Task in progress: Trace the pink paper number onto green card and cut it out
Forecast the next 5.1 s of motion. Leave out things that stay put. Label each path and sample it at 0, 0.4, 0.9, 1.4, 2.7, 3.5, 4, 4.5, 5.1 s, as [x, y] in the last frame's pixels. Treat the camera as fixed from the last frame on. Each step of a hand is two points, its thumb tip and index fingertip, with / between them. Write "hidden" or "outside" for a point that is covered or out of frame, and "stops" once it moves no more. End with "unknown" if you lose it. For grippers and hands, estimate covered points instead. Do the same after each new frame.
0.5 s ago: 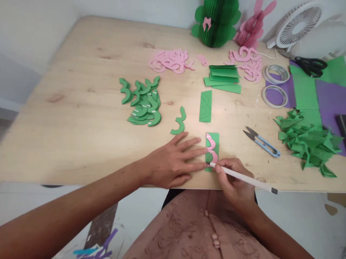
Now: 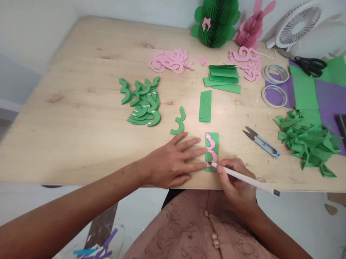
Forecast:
white pen: [245, 178] [248, 178] [250, 178] [251, 178] [231, 196] [246, 197] [245, 193] stops
pink paper number 3: [211, 150] [211, 150] [211, 150] [211, 150] [211, 150] [212, 153] [213, 153] [216, 156] [214, 168]
right hand: [220, 166]/[219, 169] [223, 166]/[222, 168] [224, 166]/[224, 168] [224, 164]/[224, 167] [221, 173]/[216, 165] [236, 179]/[235, 171] [238, 178]/[235, 169] [236, 178]/[234, 169] [237, 178]/[232, 168]

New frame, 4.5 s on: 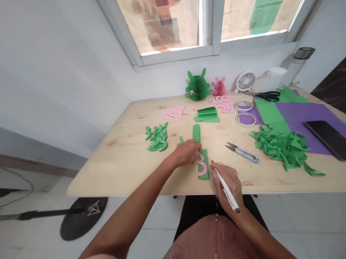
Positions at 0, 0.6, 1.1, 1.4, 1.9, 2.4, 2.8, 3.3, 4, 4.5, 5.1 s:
white pen: [226, 189] [227, 188] [228, 187] [219, 174] [187, 142] [187, 149] stops
pink paper number 3: [202, 163] [195, 167] [179, 159] [170, 155] stops
green card rectangle: [203, 164] [203, 164] [203, 164] [203, 164] [203, 164] [203, 164] [203, 164] [204, 165] [203, 139] [207, 126] [198, 125]
left hand: [194, 155]/[199, 155] [183, 160]/[183, 162] [185, 162]/[189, 161] [206, 185]/[210, 176] [207, 188]/[210, 177] [206, 187]/[209, 177] [206, 186]/[210, 177] [195, 173]/[198, 161] [201, 132]/[198, 135] [204, 120]/[200, 124] [193, 118]/[191, 123]
right hand: [215, 175]/[210, 166] [215, 175]/[210, 166] [215, 174]/[211, 165] [207, 159]/[201, 153] [186, 135]/[184, 136] [204, 147]/[203, 147] [208, 150]/[206, 152] [206, 147]/[203, 146] [229, 132]/[227, 133] [237, 153]/[237, 153] [238, 151]/[235, 148]

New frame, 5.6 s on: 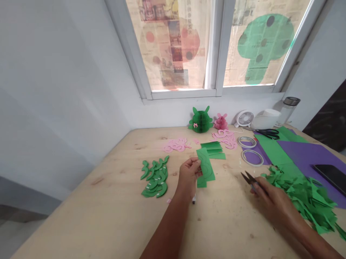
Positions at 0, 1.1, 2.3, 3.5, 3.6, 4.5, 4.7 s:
blue thread snips: [256, 186] [216, 171] stops
right hand: [253, 186]/[251, 190] [217, 168]/[210, 175] [215, 171]/[221, 186] [215, 171]/[224, 185] [215, 171]/[225, 186] [215, 172]/[225, 185] [215, 172]/[221, 187]

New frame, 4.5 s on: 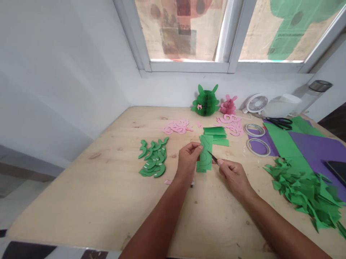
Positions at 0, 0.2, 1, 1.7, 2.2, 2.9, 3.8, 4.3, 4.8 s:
green card rectangle: [206, 153] [206, 153] [206, 153] [207, 153] [207, 153] [207, 154] [206, 154] [208, 153] [224, 163]
blue thread snips: [217, 160] [216, 160] [217, 161] [217, 161] [218, 161] [217, 161] [217, 161] [226, 157] [232, 156]
left hand: [205, 147]/[203, 149] [205, 147]/[202, 149] [208, 151]/[204, 154] [209, 151]/[203, 155] [209, 151]/[204, 155] [209, 152]/[205, 155] [208, 151]/[203, 155] [210, 151]/[205, 154] [224, 158]/[220, 161]
right hand: [218, 161]/[227, 175] [217, 160]/[222, 176] [218, 160]/[210, 164] [218, 160]/[212, 168] [218, 160]/[216, 174] [218, 159]/[215, 172] [218, 160]/[211, 165] [226, 155]/[217, 159] [222, 157]/[223, 163]

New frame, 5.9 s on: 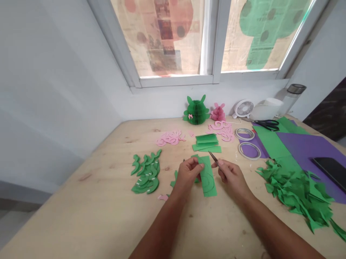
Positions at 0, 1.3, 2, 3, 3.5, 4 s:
green card rectangle: [208, 176] [203, 172] stops
blue thread snips: [217, 163] [210, 168] stops
left hand: [207, 165]/[204, 167] [201, 161]/[200, 166] [200, 160]/[198, 166] [200, 160]/[198, 166] [203, 162]/[199, 166] [203, 162]/[200, 166]
right hand: [218, 160]/[213, 169] [211, 166]/[211, 181] [210, 166]/[210, 180] [210, 166]/[213, 180] [211, 165]/[210, 178] [211, 165]/[209, 179]

